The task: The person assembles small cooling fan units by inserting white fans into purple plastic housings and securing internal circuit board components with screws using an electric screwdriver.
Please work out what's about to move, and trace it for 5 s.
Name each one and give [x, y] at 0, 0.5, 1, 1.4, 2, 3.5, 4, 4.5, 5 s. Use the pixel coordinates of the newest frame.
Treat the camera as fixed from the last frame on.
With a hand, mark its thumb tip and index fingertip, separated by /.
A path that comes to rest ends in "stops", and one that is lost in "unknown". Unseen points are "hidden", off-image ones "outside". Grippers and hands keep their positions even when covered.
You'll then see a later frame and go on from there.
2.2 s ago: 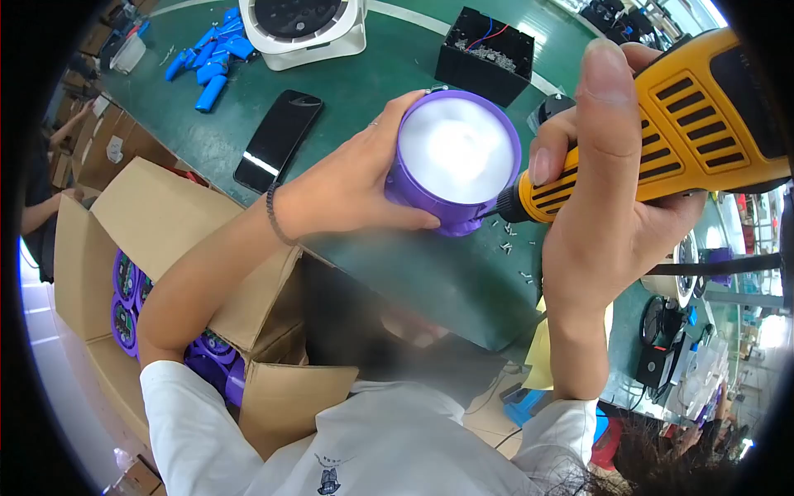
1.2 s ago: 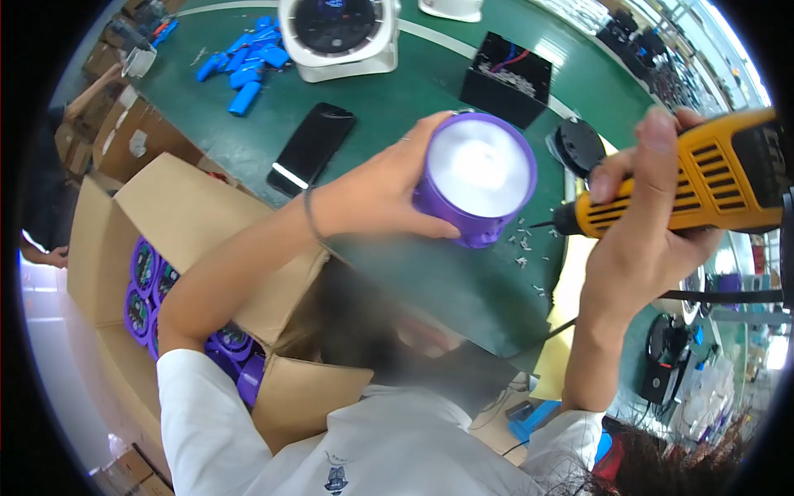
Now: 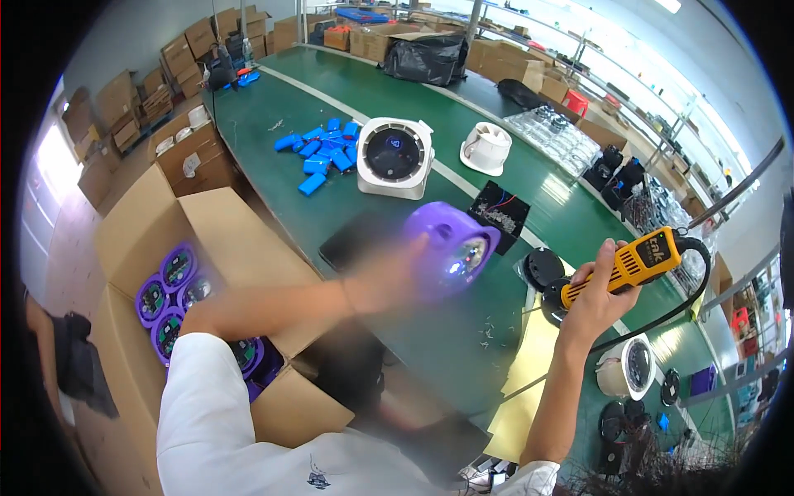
yellow electric screwdriver: [624, 268] [614, 267] [608, 277] [611, 230] [566, 184] [499, 148] [524, 151] [550, 177] [567, 217]
purple fan housing: [449, 250] [428, 274] [442, 286] [446, 288] [447, 296] [427, 297] [428, 292] [435, 294] [438, 296]
left hand: [435, 247]/[446, 246] [380, 277]/[447, 306] [428, 371]/[440, 389] [421, 241]/[427, 228] [436, 247]/[455, 249] [430, 239]/[444, 247] [435, 249]/[447, 244] [434, 262]/[452, 246] [430, 252]/[451, 243]
right hand: [609, 242]/[617, 245] [598, 243]/[606, 243] [585, 250]/[592, 246] [578, 193]/[587, 191] [517, 150]/[530, 152] [464, 147]/[489, 147] [488, 143]/[509, 146] [508, 162]/[520, 164] [501, 192]/[518, 184]

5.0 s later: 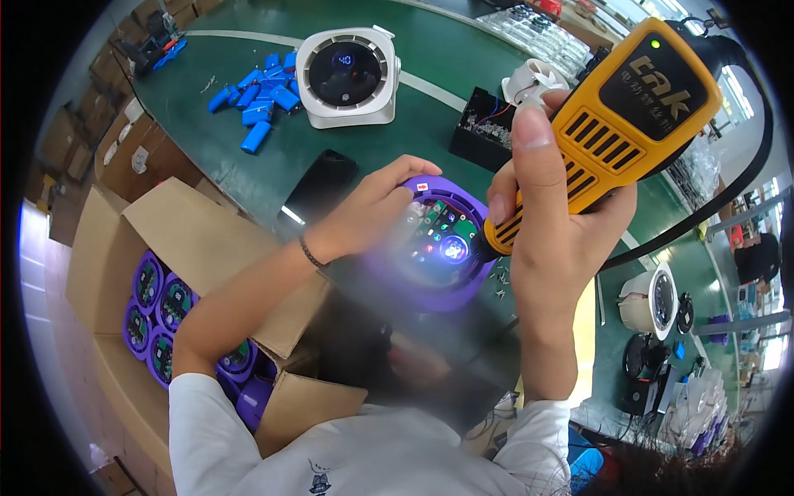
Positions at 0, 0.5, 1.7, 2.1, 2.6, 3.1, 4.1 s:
yellow electric screwdriver: [602, 143] [611, 145] [653, 191] [666, 288] [639, 329] stops
left hand: [412, 194]/[436, 177] [409, 194]/[436, 177] [419, 283]/[459, 210] [414, 267]/[470, 207] [416, 274]/[462, 206] [446, 274]/[461, 243] [446, 278]/[463, 248]
right hand: [526, 115]/[541, 99] [535, 117]/[551, 98] [629, 161]/[648, 162] [540, 303]/[611, 305] [467, 249]/[475, 240] [464, 264]/[467, 258] [462, 277]/[464, 271]

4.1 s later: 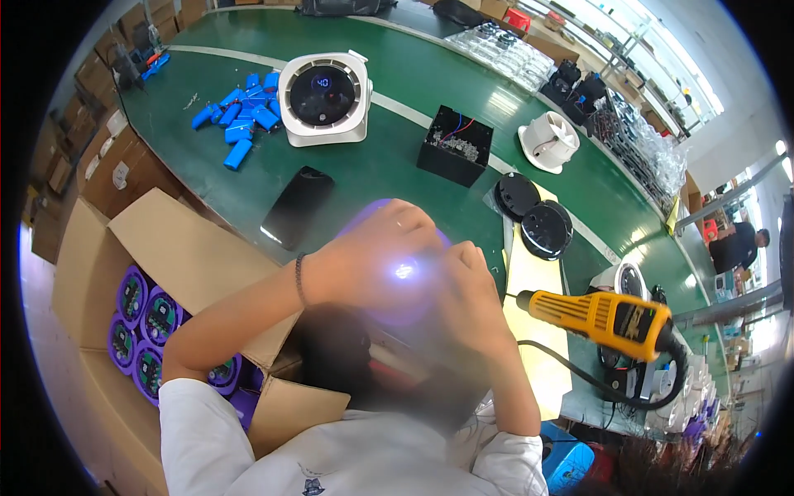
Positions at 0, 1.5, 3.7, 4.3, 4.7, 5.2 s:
purple fan housing: [397, 260] [408, 255] [410, 248] [420, 238] [541, 129] [545, 134]
blue battery pack: hidden [457, 266] [197, 168] stops
left hand: [419, 280]/[434, 251] [442, 274]/[452, 245] [377, 224]/[392, 216] [375, 204]/[391, 186] [518, 104]/[514, 107] [534, 119]/[520, 113]
right hand: [434, 279]/[436, 273] [474, 182]/[454, 179] [462, 251]/[466, 237] [480, 249]/[481, 234] [488, 249]/[482, 240] [460, 240]/[458, 234]

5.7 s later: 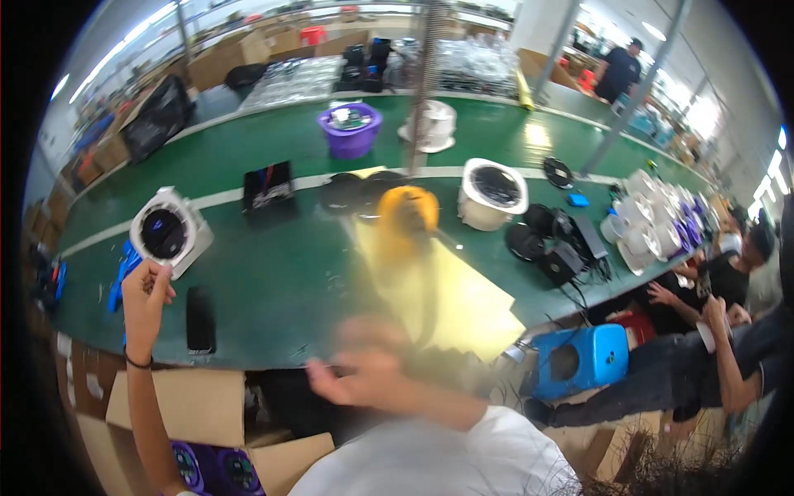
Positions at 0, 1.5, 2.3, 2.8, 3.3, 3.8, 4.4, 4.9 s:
yellow electric screwdriver: [404, 223] [437, 200] [292, 147] [390, 148] [360, 167] [330, 183] [375, 170] [426, 143]
purple fan housing: hidden [156, 462] [198, 393] [279, 292] [292, 305] [319, 297] [318, 292] [313, 292]
left hand: [169, 261]/[173, 274] [156, 453]/[155, 460] [266, 221]/[269, 215] [239, 303]/[239, 312] [271, 342]/[250, 318] [343, 341]/[299, 270] [321, 335]/[296, 272] [267, 316]/[274, 307]
right hand: [319, 354]/[341, 338] [420, 204]/[426, 174] [273, 174]/[297, 151] [345, 146]/[362, 141] [313, 162]/[331, 156] [330, 127]/[306, 132] [399, 85]/[365, 85] [461, 72]/[421, 70]

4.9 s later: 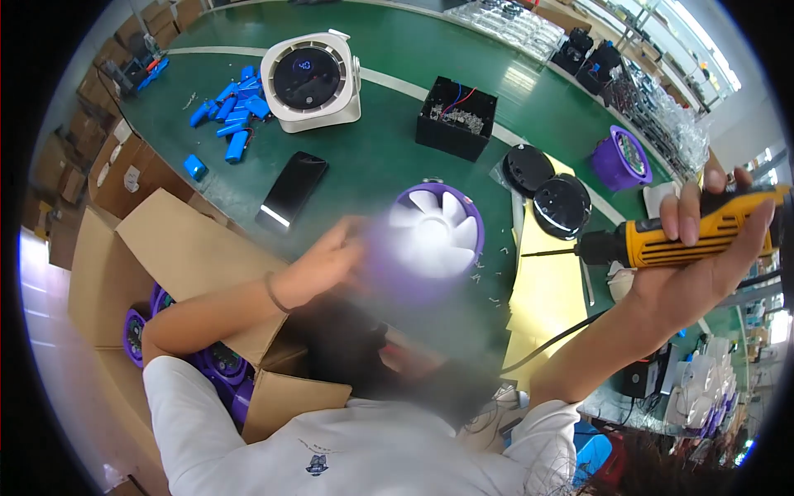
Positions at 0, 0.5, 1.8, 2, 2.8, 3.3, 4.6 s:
yellow electric screwdriver: [695, 231] [611, 164] [514, 168] [531, 184] [547, 200] [593, 195] [524, 163]
purple fan housing: [428, 238] [426, 234] [417, 223] [418, 224] [419, 222] [418, 221] [418, 203]
left hand: [367, 236]/[377, 228] [423, 294]/[423, 204] [409, 275]/[407, 190] [404, 278]/[407, 189] [407, 278]/[408, 190] [402, 273]/[403, 176] [411, 250]/[401, 151]
right hand: [764, 217]/[732, 165] [615, 116]/[578, 103] [523, 106]/[500, 111] [513, 129]/[513, 126] [488, 180]/[514, 136] [557, 139]/[591, 126] [497, 116]/[519, 109]

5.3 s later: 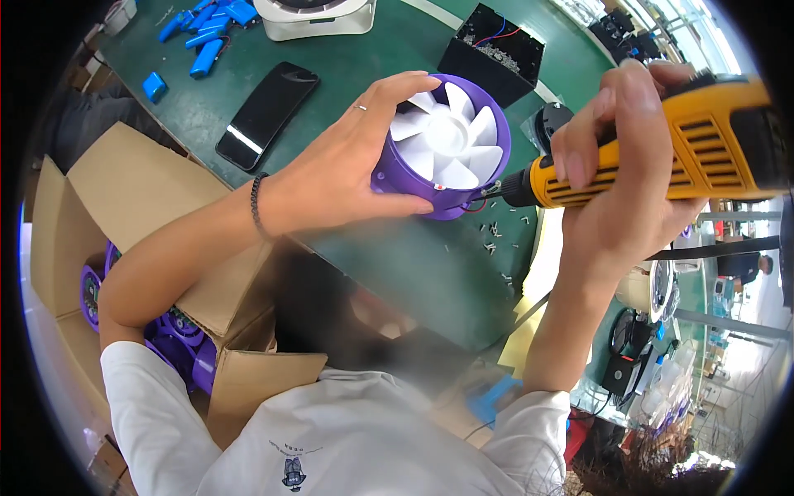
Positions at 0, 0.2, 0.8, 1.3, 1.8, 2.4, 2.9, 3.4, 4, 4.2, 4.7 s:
yellow electric screwdriver: [651, 151] [669, 160] [696, 175] [677, 162] [652, 155] [662, 169] [664, 176] [669, 207] [666, 213] [666, 210] [670, 207]
purple fan housing: [442, 146] [443, 148] [435, 131] [435, 158] [434, 156] [434, 157] [435, 157] [436, 156] [434, 156] [433, 156] hidden
left hand: [422, 202]/[439, 80] [419, 202]/[439, 84] [396, 186]/[408, 51] [389, 215]/[438, 87] [390, 214]/[439, 83] unknown
right hand: [628, 75]/[636, 56] [643, 67]/[666, 73] [695, 115]/[702, 107] [658, 92]/[672, 83] [628, 73]/[646, 70] [635, 86]/[663, 96] [643, 86]/[672, 91] [679, 125]/[685, 129] [667, 131]/[681, 120] [654, 137]/[667, 105] [665, 131]/[681, 117]

